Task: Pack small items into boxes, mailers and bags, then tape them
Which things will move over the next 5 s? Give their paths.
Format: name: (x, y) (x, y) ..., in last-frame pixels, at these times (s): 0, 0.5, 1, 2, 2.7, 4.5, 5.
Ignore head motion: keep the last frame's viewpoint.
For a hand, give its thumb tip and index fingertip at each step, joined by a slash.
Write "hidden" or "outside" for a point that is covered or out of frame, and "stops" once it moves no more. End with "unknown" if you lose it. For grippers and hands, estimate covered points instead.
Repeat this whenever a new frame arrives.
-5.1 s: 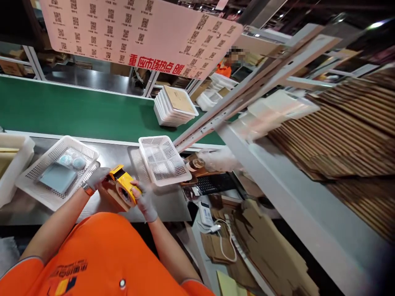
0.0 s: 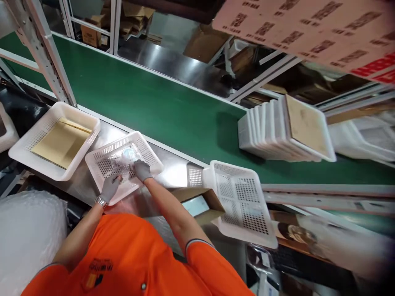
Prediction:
clear bubble wrap bag: (122, 164) (128, 172) (124, 169) (119, 167) (122, 165) (133, 178) (153, 187)
round light blue container: (128, 154) (128, 154) (128, 154) (128, 154) (128, 154) (133, 174) (148, 180)
round light blue container: hidden hidden hidden (137, 161) (137, 161) (141, 184) (158, 194)
left hand: (121, 176)/(123, 181) (128, 167)/(128, 170) (119, 164)/(118, 166) (112, 159)/(109, 164) (111, 164)/(112, 169) (128, 182)/(132, 176) (152, 202)/(156, 198)

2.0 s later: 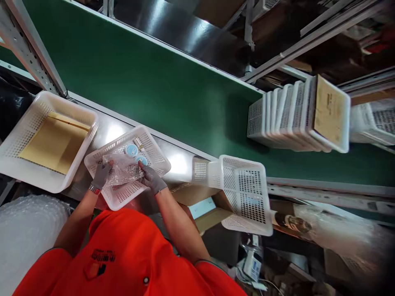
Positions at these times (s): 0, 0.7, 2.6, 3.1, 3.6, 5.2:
clear bubble wrap bag: (122, 169) (124, 166) (139, 183) (161, 193) (173, 208) (204, 199)
round light blue container: (131, 150) (131, 150) (139, 177) (156, 184) hidden hidden
round light blue container: (142, 161) (141, 161) (148, 189) (167, 201) hidden hidden
left hand: (113, 160)/(110, 166) (113, 166)/(114, 172) (134, 188)/(137, 180) (161, 209)/(164, 204) (167, 215)/(171, 205) (188, 205)/(191, 196)
right hand: (134, 164)/(134, 167) (131, 167)/(132, 168) (143, 193)/(143, 182) unknown

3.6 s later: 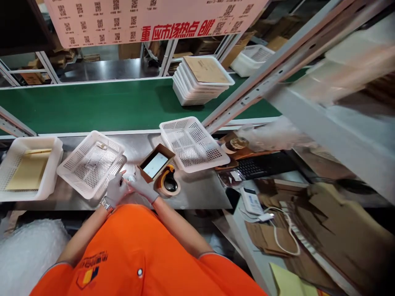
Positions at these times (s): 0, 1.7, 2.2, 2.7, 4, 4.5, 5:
small brown cardboard box: (156, 164) (151, 167) (149, 170) (148, 167) (140, 177) (142, 179) (138, 180)
flat light blue box: (156, 164) hidden hidden hidden (144, 177) (140, 181) (135, 179)
clear bubble wrap bag: (129, 174) (152, 160) (149, 164) (150, 161) hidden hidden hidden
left hand: (124, 179)/(126, 172) (142, 168)/(142, 161) (138, 167)/(139, 163) (137, 168)/(137, 162) unknown
right hand: (126, 181)/(126, 172) (163, 157)/(154, 155) (161, 164)/(151, 155) (164, 158)/(156, 152) (157, 165)/(154, 156) (145, 171)/(147, 167) (145, 173)/(148, 168)

